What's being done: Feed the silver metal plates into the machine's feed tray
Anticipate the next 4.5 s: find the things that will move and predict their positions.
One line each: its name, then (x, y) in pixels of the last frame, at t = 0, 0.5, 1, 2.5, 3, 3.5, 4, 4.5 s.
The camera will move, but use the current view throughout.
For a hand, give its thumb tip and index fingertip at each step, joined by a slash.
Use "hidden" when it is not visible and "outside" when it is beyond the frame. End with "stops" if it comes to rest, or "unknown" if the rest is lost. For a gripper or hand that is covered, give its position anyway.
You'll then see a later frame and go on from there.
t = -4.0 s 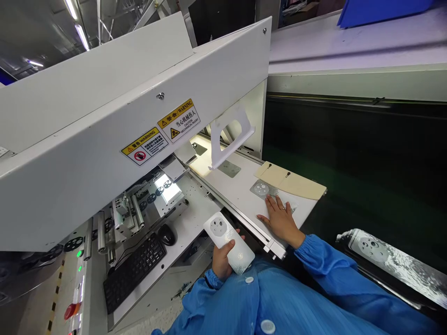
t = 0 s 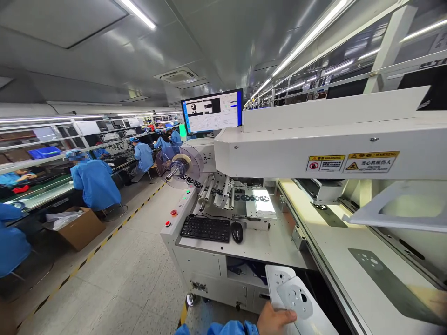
silver metal plate: (307, 312) (306, 308) (349, 325) outside outside outside outside outside
stack of silver metal plates: (288, 302) (284, 297) (300, 319) (316, 325) stops
left hand: (298, 317)/(292, 301) (299, 316)/(289, 300) (308, 316)/(303, 303) (335, 334)/(328, 320) (329, 331)/(323, 316) (335, 334)/(328, 323) (330, 333)/(325, 322) (332, 334)/(328, 325)

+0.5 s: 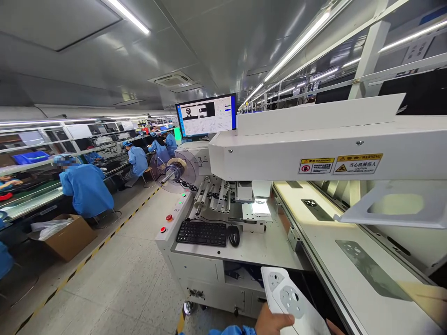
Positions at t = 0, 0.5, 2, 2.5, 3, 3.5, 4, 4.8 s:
silver metal plate: (302, 312) (343, 326) outside outside outside outside outside outside
stack of silver metal plates: (281, 300) (297, 321) (313, 327) stops
left hand: (296, 319)/(286, 302) (305, 318)/(300, 305) (331, 334)/(325, 321) (325, 332)/(319, 317) outside/(324, 323) (327, 334)/(322, 322) (329, 334)/(324, 325) (316, 318)/(325, 325)

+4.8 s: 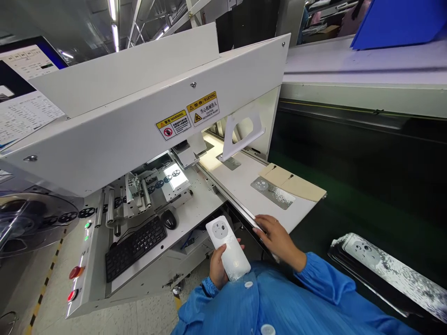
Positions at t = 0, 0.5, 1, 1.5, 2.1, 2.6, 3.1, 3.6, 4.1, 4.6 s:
stack of silver metal plates: (228, 248) (228, 248) (219, 252) (222, 253) stops
left hand: (226, 242)/(234, 236) (224, 243)/(230, 235) (222, 245)/(223, 235) (224, 244)/(224, 237) stops
right hand: (256, 227)/(252, 220) (242, 251)/(245, 251) (245, 251)/(251, 253) (250, 263)/(246, 243) (252, 265)/(246, 249) stops

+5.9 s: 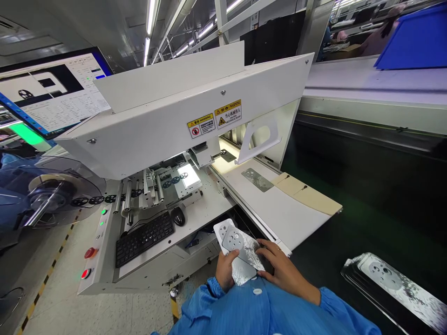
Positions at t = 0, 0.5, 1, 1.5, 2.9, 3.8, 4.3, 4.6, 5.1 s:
silver metal plate: (244, 248) (244, 247) (243, 247) (280, 218) (288, 198) (274, 193) stops
left hand: (239, 248)/(237, 240) (239, 248)/(237, 239) (238, 248)/(236, 239) (239, 245)/(241, 242) (242, 243)/(243, 239) (234, 243)/(239, 241) (230, 244)/(234, 241) (234, 246)/(233, 241) (239, 250)/(239, 244)
right hand: (258, 271)/(255, 254) (258, 270)/(254, 253) (257, 269)/(254, 254) (288, 238)/(286, 226) (270, 213)/(275, 204) (248, 250)/(248, 241) (256, 248)/(256, 252) (260, 247)/(256, 237) (252, 268)/(249, 243)

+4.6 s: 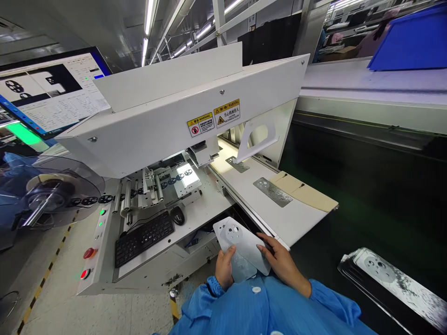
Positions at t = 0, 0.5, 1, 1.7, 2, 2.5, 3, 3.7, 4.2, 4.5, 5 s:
silver metal plate: (246, 246) (245, 247) (250, 244) (250, 240) (249, 241) (251, 242) (249, 241) (247, 241) (259, 223) (285, 204) (284, 202)
left hand: (234, 243)/(232, 239) (238, 246)/(238, 241) (231, 240)/(237, 240) (229, 238)/(235, 239) (227, 240)/(234, 239) (228, 239)/(235, 238) (230, 239)/(236, 238) (228, 240)/(234, 238) (230, 237)/(242, 239) stops
right hand: (259, 243)/(255, 234) (251, 264)/(249, 240) (253, 263)/(251, 240) (253, 263)/(251, 242) (253, 264)/(251, 242) (253, 265)/(252, 242) (253, 264)/(251, 242) (252, 263)/(250, 242) (264, 242)/(264, 226) (289, 218)/(291, 207) (283, 213)/(287, 204)

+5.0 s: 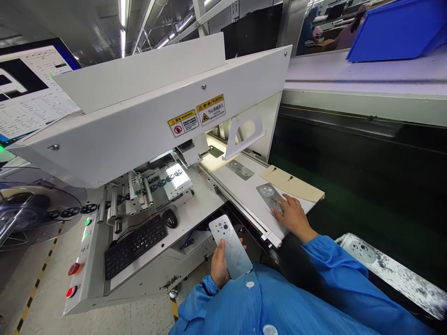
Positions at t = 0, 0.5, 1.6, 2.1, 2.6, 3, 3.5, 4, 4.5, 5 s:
right hand: (274, 208)/(277, 198) (266, 221)/(270, 208) (263, 211)/(267, 199) (255, 222)/(253, 216) (247, 244)/(243, 240) (244, 262)/(243, 239) (246, 262)/(242, 241) stops

